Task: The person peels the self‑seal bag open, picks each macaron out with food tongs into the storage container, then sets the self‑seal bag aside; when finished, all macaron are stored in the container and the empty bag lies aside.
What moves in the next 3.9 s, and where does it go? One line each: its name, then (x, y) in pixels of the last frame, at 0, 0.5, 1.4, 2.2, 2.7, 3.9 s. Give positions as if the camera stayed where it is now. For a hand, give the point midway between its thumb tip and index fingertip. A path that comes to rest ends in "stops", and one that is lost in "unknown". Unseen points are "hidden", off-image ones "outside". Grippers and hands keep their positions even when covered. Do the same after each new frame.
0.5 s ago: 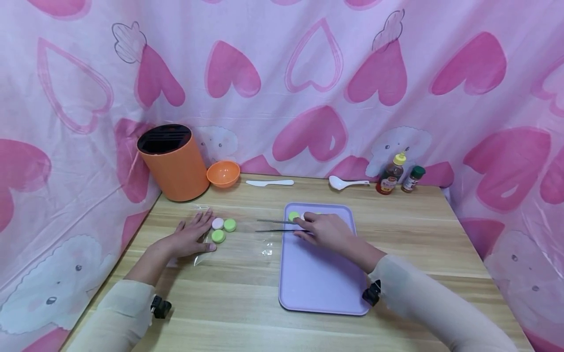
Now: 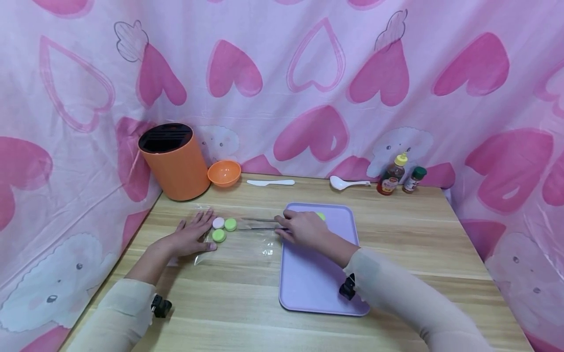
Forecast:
metal food tongs: (260, 224) (252, 225) (262, 222) (292, 224) (315, 229) (310, 227)
green macaron: (231, 224) (231, 224) (238, 222) (268, 223) (290, 227) (293, 231)
right hand: (276, 228) (268, 229) (276, 226) (307, 229) (331, 235) (327, 233)

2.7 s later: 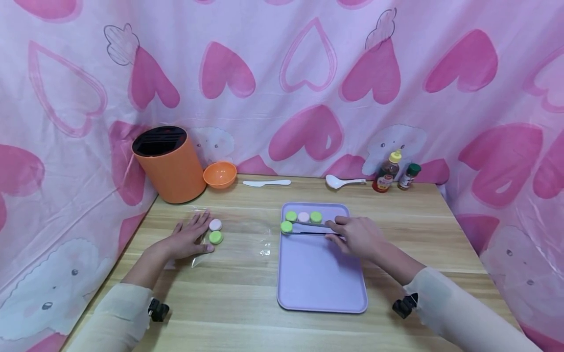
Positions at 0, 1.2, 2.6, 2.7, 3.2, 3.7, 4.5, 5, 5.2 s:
metal food tongs: (311, 228) (306, 227) (246, 234) (244, 234) (239, 234) (239, 233) (258, 226) (276, 225) (284, 223)
green macaron: (215, 238) (215, 238) (215, 238) (215, 238) (215, 238) (216, 236) (234, 227) (252, 224) (260, 223)
right hand: (327, 234) (323, 231) (263, 237) (260, 237) (255, 237) (256, 237) (274, 230) (293, 230) (299, 229)

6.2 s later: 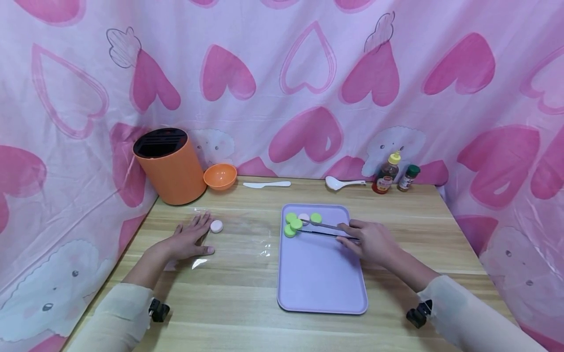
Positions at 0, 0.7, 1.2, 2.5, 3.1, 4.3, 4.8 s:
metal food tongs: (323, 229) (329, 235) (329, 236) (290, 230) (265, 226) (238, 225) (241, 224)
right hand: (339, 236) (345, 241) (345, 242) (304, 234) (279, 229) (252, 230) (255, 230)

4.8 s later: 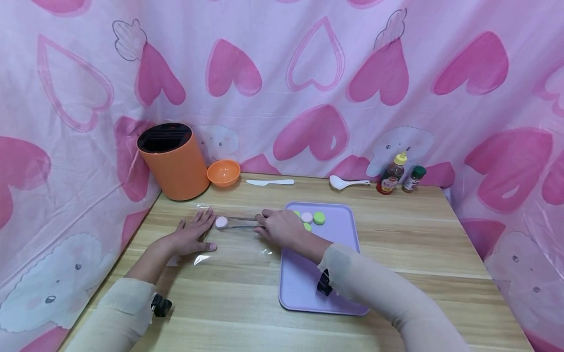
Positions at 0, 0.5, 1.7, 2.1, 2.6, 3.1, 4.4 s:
metal food tongs: (244, 222) (254, 222) (293, 220) (311, 221) (333, 225) (344, 230) (347, 234)
pale pink macaron: (221, 222) (231, 222) (269, 219) (285, 219) (307, 221) (316, 225) (318, 229)
right hand: (258, 228) (268, 228) (307, 226) (325, 228) (347, 232) (359, 237) (362, 240)

